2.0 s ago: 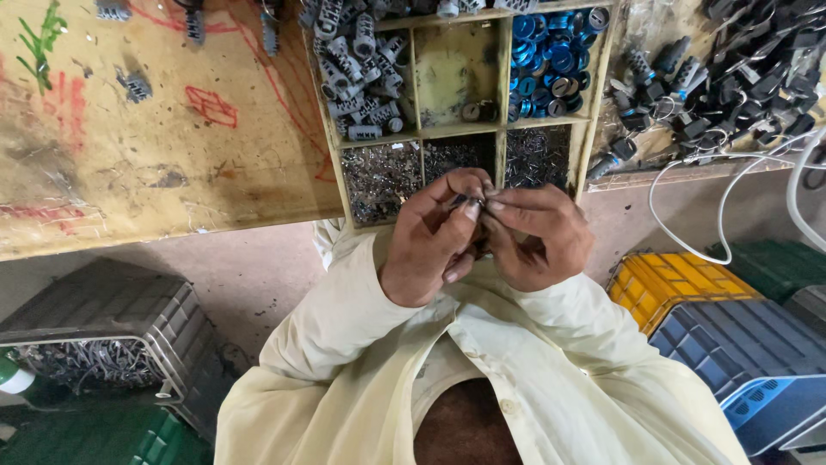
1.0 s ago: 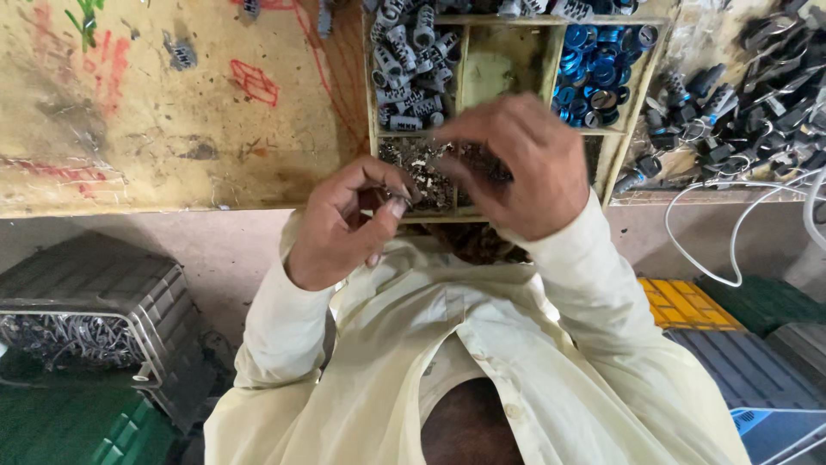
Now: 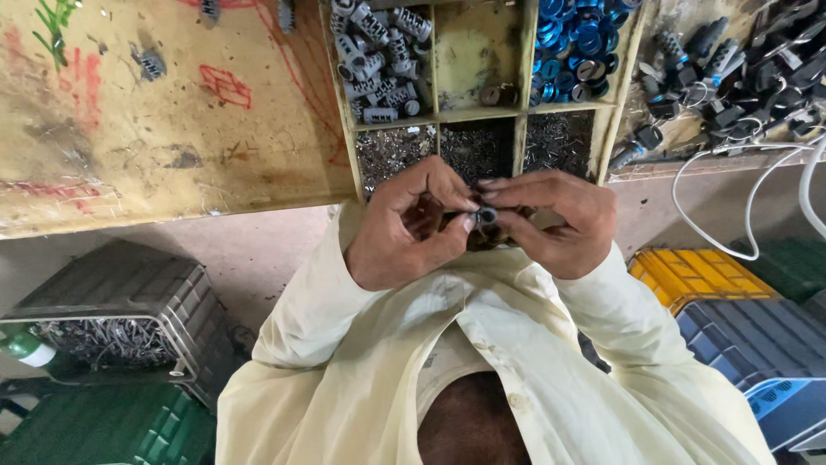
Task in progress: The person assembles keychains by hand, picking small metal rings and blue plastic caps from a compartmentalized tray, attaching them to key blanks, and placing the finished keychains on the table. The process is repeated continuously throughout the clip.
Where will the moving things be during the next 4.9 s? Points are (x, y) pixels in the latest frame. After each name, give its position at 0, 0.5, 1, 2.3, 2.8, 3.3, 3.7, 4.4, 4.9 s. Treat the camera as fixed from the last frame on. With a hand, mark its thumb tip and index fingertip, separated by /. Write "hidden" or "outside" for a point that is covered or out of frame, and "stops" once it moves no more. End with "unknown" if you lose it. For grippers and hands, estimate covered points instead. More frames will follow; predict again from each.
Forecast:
gray lock cylinder: (487, 217) (474, 212) (469, 204) (474, 220) (499, 201) (509, 214) (504, 202) (581, 179) (608, 155)
blue cap: hidden hidden hidden hidden hidden (513, 198) (518, 197) (598, 182) (630, 160)
left hand: (466, 228)/(455, 212) (459, 220)/(446, 206) (454, 223)/(433, 205) (461, 241)/(479, 207) (488, 224)/(498, 182) (492, 230)/(511, 181) (489, 224)/(500, 185) (579, 206)/(599, 166) (611, 175)/(627, 144)
right hand: (496, 215)/(503, 195) (486, 216)/(487, 194) (495, 211)/(486, 203) (490, 239)/(505, 233) (615, 90)/(621, 79) (540, 194)/(539, 173) (528, 203)/(532, 186) (666, 112)/(687, 96) (742, 141)/(767, 127)

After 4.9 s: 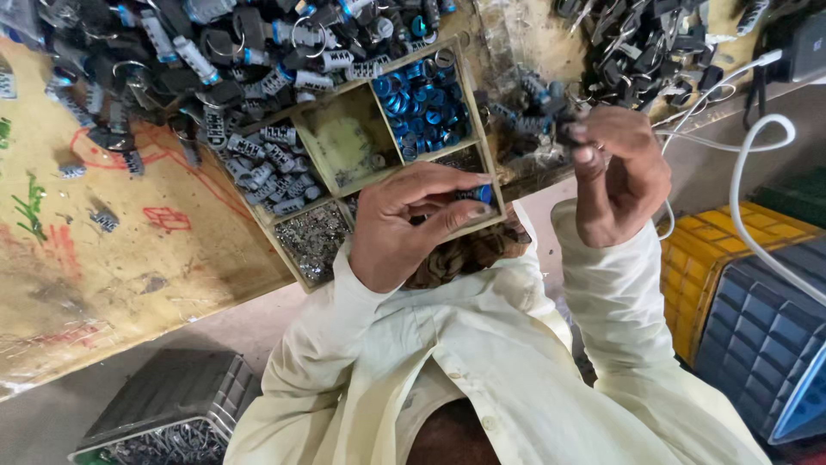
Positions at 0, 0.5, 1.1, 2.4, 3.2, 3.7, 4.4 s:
gray lock cylinder: (465, 195) (463, 189) (474, 226) hidden hidden hidden hidden
blue cap: (484, 194) (479, 186) (488, 228) hidden hidden hidden hidden
black-headed keys on a ring: (572, 127) (523, 164) (507, 228) hidden hidden hidden hidden
tiny metal shutter with spring and pin: hidden hidden hidden (327, 286) (399, 257) (398, 263) (398, 271)
left hand: (472, 211)/(478, 180) (468, 204)/(470, 179) (474, 256)/(481, 238) (317, 293)/(320, 280) (379, 272)/(388, 254) (386, 268)/(393, 251) (385, 276)/(391, 261)
right hand: (586, 143)/(600, 127) (528, 197)/(506, 186) (484, 279)/(502, 229) (388, 264)/(381, 249) (429, 251)/(420, 206) (418, 261)/(396, 219) (416, 271)/(387, 236)

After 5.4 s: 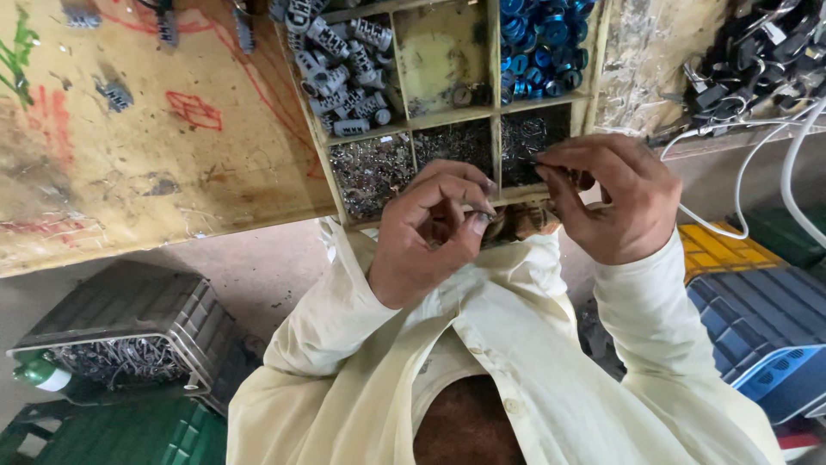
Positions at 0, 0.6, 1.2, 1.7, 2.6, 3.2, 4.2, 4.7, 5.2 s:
gray lock cylinder: hidden hidden hidden hidden (465, 225) (456, 219) (446, 218) (488, 214) (480, 218)
blue cap: hidden hidden hidden hidden hidden hidden hidden (499, 198) (490, 220)
tiny metal shutter with spring and pin: (485, 216) (500, 192) (460, 210) (391, 223) (436, 227) (442, 218) hidden hidden hidden
left hand: (477, 225)/(480, 212) (488, 200)/(503, 186) (452, 223)/(457, 212) (390, 240)/(385, 220) (421, 240)/(420, 224) (442, 231)/(424, 218) (442, 235)/(458, 208) (471, 233)/(487, 186) (471, 231)/(475, 192)
right hand: (550, 169)/(553, 155) (517, 205)/(534, 199) (469, 217)/(491, 213) (410, 229)/(399, 230) (468, 238)/(483, 206) (476, 213)/(470, 203) (489, 191)/(489, 183) (521, 197)/(526, 180) (504, 220)/(492, 204)

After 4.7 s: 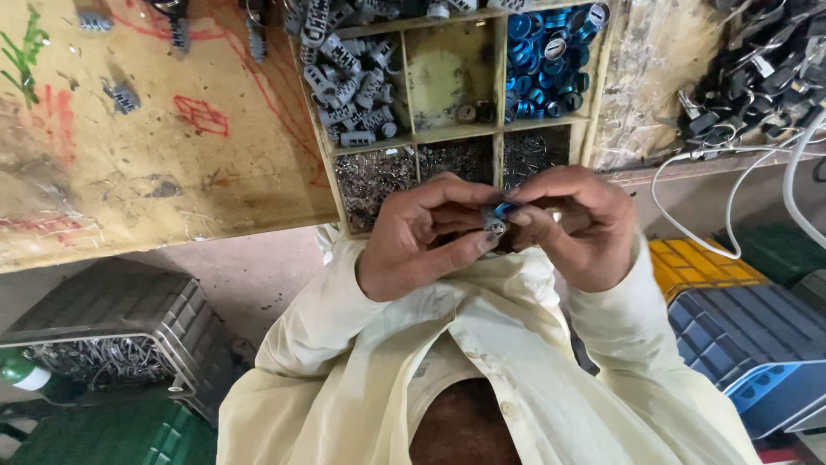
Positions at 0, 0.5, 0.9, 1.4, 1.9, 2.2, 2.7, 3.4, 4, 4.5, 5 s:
gray lock cylinder: (494, 225) (488, 228) (506, 243) (502, 222) hidden hidden hidden hidden hidden (653, 123) (646, 133)
blue cap: (503, 209) (497, 230) (518, 249) (514, 227) (499, 242) (505, 242) (516, 242) (534, 242) (591, 177) (644, 115) (638, 127)
black-headed keys on a ring: hidden hidden hidden (666, 117) (538, 209) (547, 218) (563, 214) (555, 203) (519, 225) (642, 82) (636, 99)
left hand: (477, 243)/(494, 198) (476, 240)/(482, 203) (512, 274)/(516, 239) (495, 239)/(505, 212) (488, 253)/(495, 233) (496, 261)/(503, 244) (502, 252)/(519, 238) (514, 252)/(518, 232) (509, 253)/(524, 235) (391, 210)/(385, 200) (400, 208)/(394, 196)
right hand: (525, 209)/(531, 193) (508, 231)/(498, 215) (521, 258)/(496, 215) (643, 148)/(683, 127) (531, 242)/(551, 225) (558, 282)/(565, 246) (573, 253)/(574, 230) (553, 233)/(559, 214) (544, 250)/(532, 229) (640, 134)/(639, 116) (460, 196)/(464, 189)

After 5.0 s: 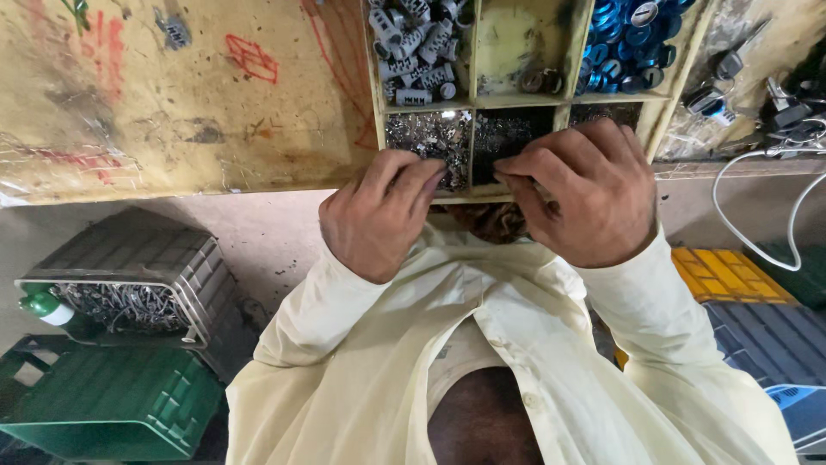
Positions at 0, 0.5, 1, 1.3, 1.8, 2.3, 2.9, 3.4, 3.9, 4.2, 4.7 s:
tiny metal shutter with spring and pin: hidden (447, 197) (464, 212) (523, 210) (515, 210) (509, 205) (523, 211) (564, 205) (556, 191) (535, 197) (502, 208)
left hand: (438, 178)/(434, 164) (436, 202)/(443, 180) (449, 215)/(450, 202) (503, 217)/(517, 200) (497, 212)/(507, 195) (489, 220)/(498, 195) (510, 225)/(518, 203) (549, 216)/(561, 200) (535, 195)/(552, 204) (520, 206)/(523, 198) (489, 223)/(483, 207)
right hand: (504, 171)/(512, 164) (517, 191)/(523, 181) (546, 203)/(551, 193) (545, 215)/(549, 205) (534, 218)/(536, 208) (522, 215)/(542, 198) (575, 153)/(591, 156) (604, 214)/(622, 208) (558, 198)/(593, 197) (532, 205)/(561, 217) (512, 211)/(535, 199)

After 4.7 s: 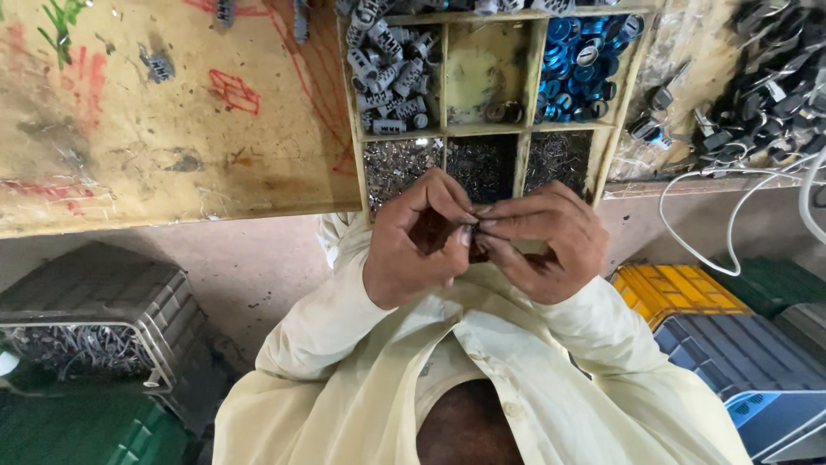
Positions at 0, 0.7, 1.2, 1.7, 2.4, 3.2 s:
gray lock cylinder: hidden hidden hidden hidden (476, 212) (487, 191)
tiny metal shutter with spring and pin: (472, 226) (464, 200) (453, 224) (383, 188) (460, 213) hidden
left hand: (462, 241)/(456, 226) (433, 195)/(442, 191) (431, 226)/(432, 218) (380, 201)/(381, 186) (453, 223)/(442, 210) (471, 226)/(467, 196)
right hand: (481, 228)/(501, 217) (519, 221)/(539, 212) (513, 237)/(510, 229) (452, 174)/(453, 152) (486, 214)/(486, 190) (494, 203)/(504, 184)

